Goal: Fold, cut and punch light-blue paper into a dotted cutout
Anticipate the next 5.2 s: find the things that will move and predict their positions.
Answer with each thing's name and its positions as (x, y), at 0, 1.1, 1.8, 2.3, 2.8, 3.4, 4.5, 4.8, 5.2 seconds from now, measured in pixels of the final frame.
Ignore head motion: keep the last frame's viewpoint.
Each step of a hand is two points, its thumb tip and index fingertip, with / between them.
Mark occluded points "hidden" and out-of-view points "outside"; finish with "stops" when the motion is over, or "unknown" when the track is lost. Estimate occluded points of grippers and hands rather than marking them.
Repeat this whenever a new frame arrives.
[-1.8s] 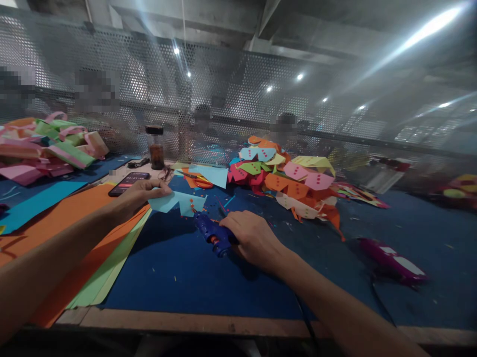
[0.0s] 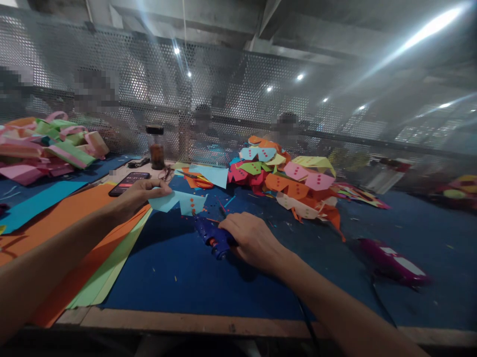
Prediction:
light-blue dotted paper cutout: (178, 201) (179, 201) (181, 201) (181, 201) (185, 199) (187, 201) (196, 204) (197, 205) (198, 207)
blue hot glue gun: (213, 237) (222, 222) (221, 222) (220, 223) (211, 235) (213, 231) (210, 233) stops
left hand: (174, 190)/(168, 195) (177, 191)/(170, 196) (177, 192)/(172, 197) (176, 194)/(172, 198) (176, 193)/(177, 197) (179, 195)/(179, 198) (182, 204)/(183, 200) (182, 204)/(184, 201) (184, 205)/(183, 204)
right hand: (226, 237)/(220, 232) (233, 230)/(224, 221) (231, 232)/(223, 223) (230, 232)/(222, 223) (223, 241)/(217, 234) stops

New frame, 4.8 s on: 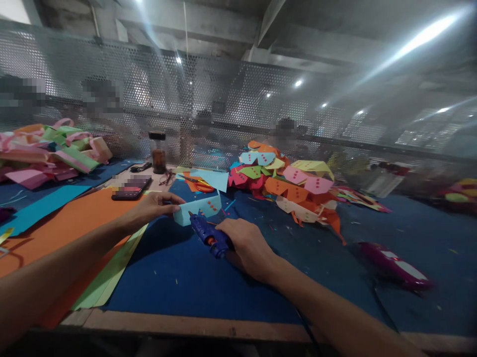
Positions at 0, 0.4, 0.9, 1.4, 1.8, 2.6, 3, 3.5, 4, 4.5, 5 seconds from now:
light-blue dotted paper cutout: (198, 208) (199, 210) (200, 212) (201, 213) (202, 214) (202, 215) (202, 215) (202, 215) (201, 214) (199, 210) (186, 191)
blue hot glue gun: (210, 236) (209, 236) (208, 237) (208, 236) (208, 235) (208, 236) (208, 236) (208, 236) (209, 235) (212, 231) (223, 219)
left hand: (183, 208)/(185, 204) (185, 208)/(184, 207) (186, 210)/(185, 208) (187, 210)/(186, 209) (187, 211)/(187, 209) (187, 212)/(187, 210) (187, 211)/(187, 210) (187, 212)/(186, 210) (186, 211)/(186, 210) (185, 208)/(185, 206) (175, 194)/(173, 191)
right hand: (222, 244)/(214, 235) (221, 243)/(214, 236) (220, 244)/(214, 237) (219, 244)/(215, 237) (218, 245)/(214, 237) (217, 245)/(216, 239) (217, 246)/(218, 240) (218, 246)/(218, 241) (219, 245)/(218, 240) (219, 241)/(218, 236) (217, 228)/(225, 234)

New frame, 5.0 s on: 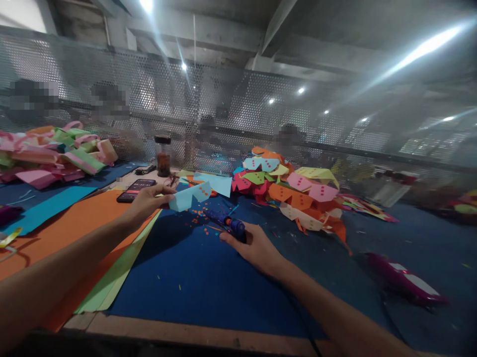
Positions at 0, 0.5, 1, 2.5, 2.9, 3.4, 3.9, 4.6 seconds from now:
light-blue dotted paper cutout: (190, 195) (190, 196) (190, 196) (203, 213) (206, 217) stops
blue hot glue gun: (227, 224) (229, 229) (228, 230) (224, 229) (219, 235) (218, 236) stops
left hand: (179, 197)/(177, 195) (179, 197)/(177, 194) (180, 197)/(178, 194) (190, 211)/(189, 207) (192, 214)/(191, 211) stops
right hand: (221, 233)/(229, 240) (227, 241)/(236, 247) (227, 246)/(236, 250) (219, 242)/(233, 248) (221, 247)/(224, 245) (225, 248)/(222, 243) (226, 249)/(222, 244) (222, 249)/(221, 246)

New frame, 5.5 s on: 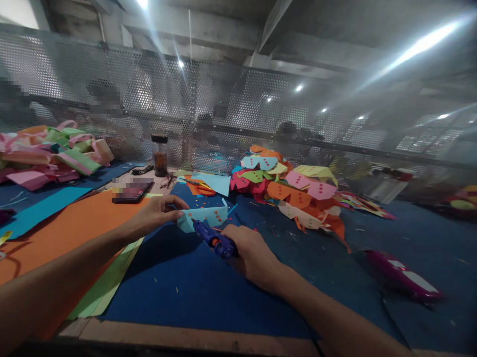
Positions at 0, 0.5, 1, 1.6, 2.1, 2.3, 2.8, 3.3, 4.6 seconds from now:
light-blue dotted paper cutout: (202, 217) (202, 216) (202, 217) (203, 217) (203, 217) (202, 217) (202, 215) (193, 203) (191, 199)
blue hot glue gun: (215, 240) (215, 240) (215, 241) (215, 241) (215, 241) (214, 241) (216, 237) (223, 225) (223, 229)
left hand: (188, 212)/(188, 210) (188, 212)/(188, 210) (189, 213)/(188, 211) (189, 213)/(189, 211) (188, 212)/(188, 211) (188, 212)/(188, 210) (187, 212)/(187, 210) (182, 203)/(180, 199) (181, 201)/(178, 198)
right hand: (225, 253)/(219, 245) (224, 253)/(219, 245) (223, 253)/(219, 245) (223, 253)/(221, 247) (223, 253)/(221, 247) (223, 254)/(221, 248) (223, 250)/(223, 247) (217, 238)/(227, 245) (221, 242)/(229, 247)

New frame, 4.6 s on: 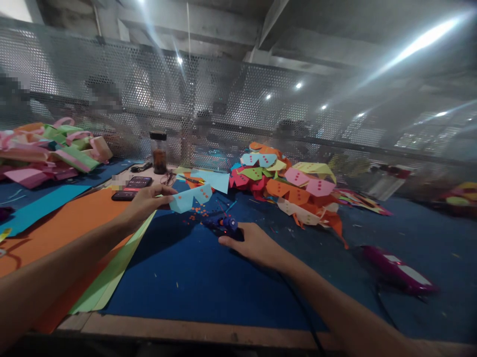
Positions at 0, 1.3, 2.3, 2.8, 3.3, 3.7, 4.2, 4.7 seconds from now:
light-blue dotted paper cutout: (191, 196) (202, 211) stops
blue hot glue gun: (223, 225) (216, 238) (213, 242) stops
left hand: (180, 198)/(178, 195) (189, 209)/(187, 207) stops
right hand: (220, 238)/(229, 244) (225, 248)/(220, 243) stops

